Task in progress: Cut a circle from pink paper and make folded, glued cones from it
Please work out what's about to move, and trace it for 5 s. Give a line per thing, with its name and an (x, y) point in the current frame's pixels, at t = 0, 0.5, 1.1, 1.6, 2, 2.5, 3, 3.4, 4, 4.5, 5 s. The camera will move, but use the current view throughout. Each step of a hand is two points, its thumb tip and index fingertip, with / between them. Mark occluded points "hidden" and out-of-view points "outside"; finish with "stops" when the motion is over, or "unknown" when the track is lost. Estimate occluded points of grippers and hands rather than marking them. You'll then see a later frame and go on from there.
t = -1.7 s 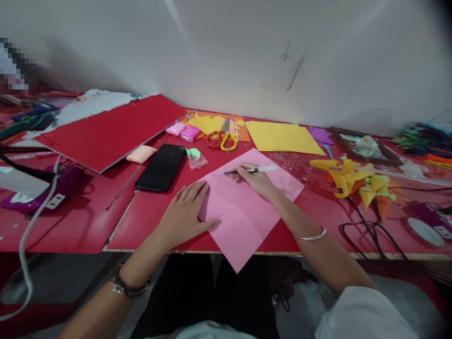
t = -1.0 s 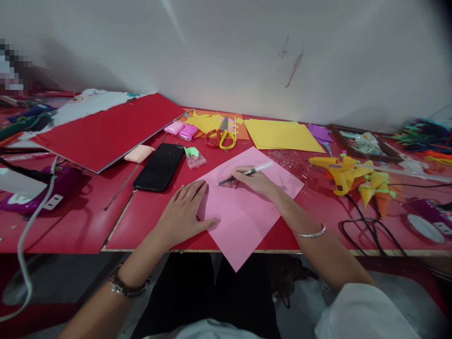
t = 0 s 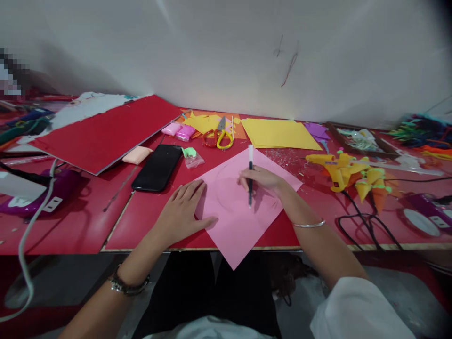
pink paper sheet: (242, 200) (243, 201) (249, 204) (252, 201) (257, 197) (247, 194) (251, 192) stops
black pen with clear cap: (251, 177) (309, 158) (284, 214) (301, 189) (289, 187) (271, 177) (265, 168) (261, 170) (263, 168) (259, 168) (252, 175)
left hand: (216, 218)/(207, 184) (213, 220)/(207, 185) (213, 219)/(210, 185) (216, 214)/(215, 178) (217, 202)/(223, 169) (227, 217)/(211, 182) (219, 204)/(217, 171) unknown
right hand: (240, 173)/(245, 188) (288, 151)/(278, 151) (275, 215)/(274, 205) (282, 180)/(269, 180) (274, 177)/(262, 176) (257, 169)/(254, 169) (255, 160)/(253, 165) (250, 162)/(249, 167) (252, 159)/(249, 164) (247, 161)/(243, 166) (243, 169)/(239, 182)

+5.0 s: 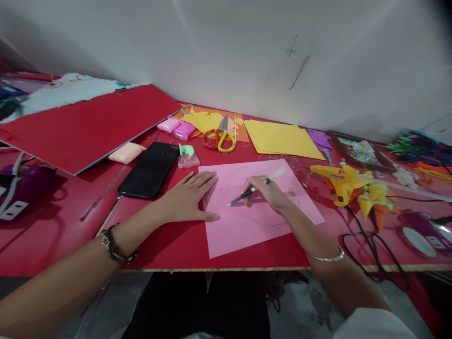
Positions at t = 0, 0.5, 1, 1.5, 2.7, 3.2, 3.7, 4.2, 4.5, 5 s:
pink paper sheet: (254, 203) (254, 203) (254, 203) (254, 203) (251, 217) stops
black pen with clear cap: (257, 186) (259, 190) (260, 193) (262, 194) (310, 203) (261, 195) (260, 188) (273, 183) (263, 188) (267, 187)
left hand: (218, 218)/(218, 176) (218, 218)/(219, 176) (217, 218)/(218, 176) (218, 218)/(219, 177) (222, 233)/(219, 195) (211, 217)/(222, 180) unknown
right hand: (248, 178)/(242, 192) (247, 181)/(247, 201) (248, 184)/(251, 206) (250, 185)/(253, 208) (273, 191)/(273, 185) (233, 196)/(233, 195) (237, 187)/(235, 187) (249, 178)/(249, 177) (240, 185)/(238, 183) (245, 181)/(243, 179)

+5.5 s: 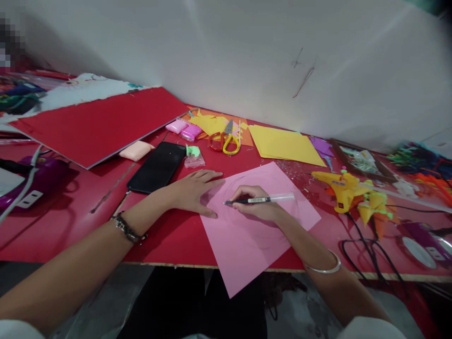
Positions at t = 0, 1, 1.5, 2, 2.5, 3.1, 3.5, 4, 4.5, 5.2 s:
black pen with clear cap: (259, 200) (262, 192) (257, 200) (257, 201) (260, 202) (262, 205) (260, 208) (288, 194) (343, 268) (319, 256)
right hand: (235, 203)/(232, 201) (236, 199)/(236, 200) (236, 214)/(239, 218) (237, 216)/(242, 220) (240, 219)/(243, 224) (247, 226)/(254, 235) (250, 230)/(261, 239) (265, 204)/(257, 210) (286, 237)/(293, 241) (276, 238)/(288, 252)

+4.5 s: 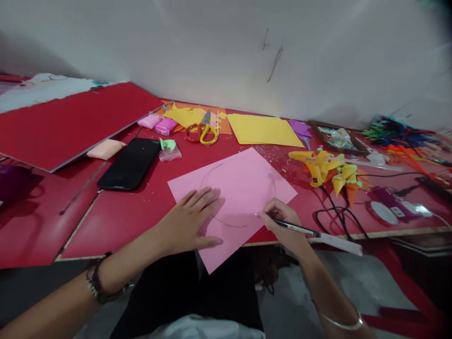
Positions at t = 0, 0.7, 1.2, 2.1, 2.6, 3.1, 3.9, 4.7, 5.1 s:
pink paper sheet: (230, 200) (227, 197) (227, 197) (227, 197) (218, 198) stops
black pen with clear cap: (308, 232) (287, 225) (294, 223) (315, 206) (306, 214) (295, 216) (309, 204) (304, 196) (304, 194)
left hand: (220, 243)/(225, 200) (210, 235)/(205, 193) unknown
right hand: (260, 214)/(266, 217) (250, 216)/(261, 227) (255, 215)/(266, 224) (280, 195)/(285, 207) (265, 200)/(270, 204) (258, 207)/(266, 216) (272, 192)/(276, 200) (271, 189)/(276, 198) (271, 185)/(276, 194)

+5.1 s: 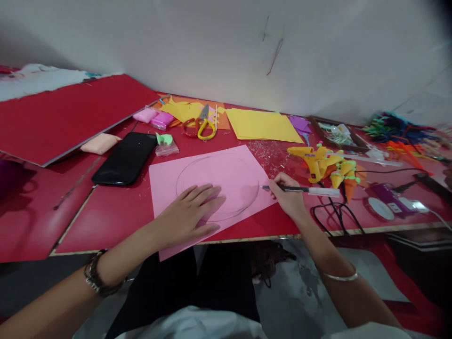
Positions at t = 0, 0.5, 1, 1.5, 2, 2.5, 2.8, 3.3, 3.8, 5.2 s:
pink paper sheet: (211, 195) (211, 199) (205, 203) stops
black pen with clear cap: (302, 189) (298, 189) (275, 148) (259, 145) (258, 145) (263, 146) (267, 147) (261, 149) (264, 147) (266, 148)
right hand: (269, 181)/(274, 189) (260, 180)/(258, 185) (244, 149)/(251, 158) (236, 149)/(244, 157) (238, 151)/(245, 158) (242, 155)/(248, 161) (245, 156)/(251, 162) (237, 152)/(243, 160) (242, 155)/(249, 161) (251, 166)/(258, 169)

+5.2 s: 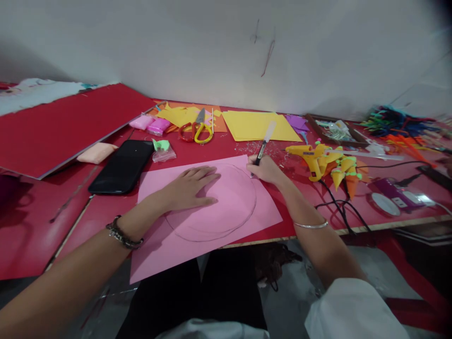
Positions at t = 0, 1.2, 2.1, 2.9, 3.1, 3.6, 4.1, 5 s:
pink paper sheet: (206, 208) (206, 208) (206, 208) (206, 208) (206, 208) (206, 208) (206, 208) (210, 189)
black pen with clear cap: (263, 149) (268, 163) (282, 178) (285, 185) (292, 182) (297, 201) (298, 178) (230, 124)
right hand: (250, 167)/(256, 170) (253, 185)/(262, 188) (255, 192)/(264, 200) (255, 198)/(266, 205) (259, 187)/(266, 196) (262, 183)/(260, 185) (268, 176)/(258, 178) (217, 115)/(213, 116)

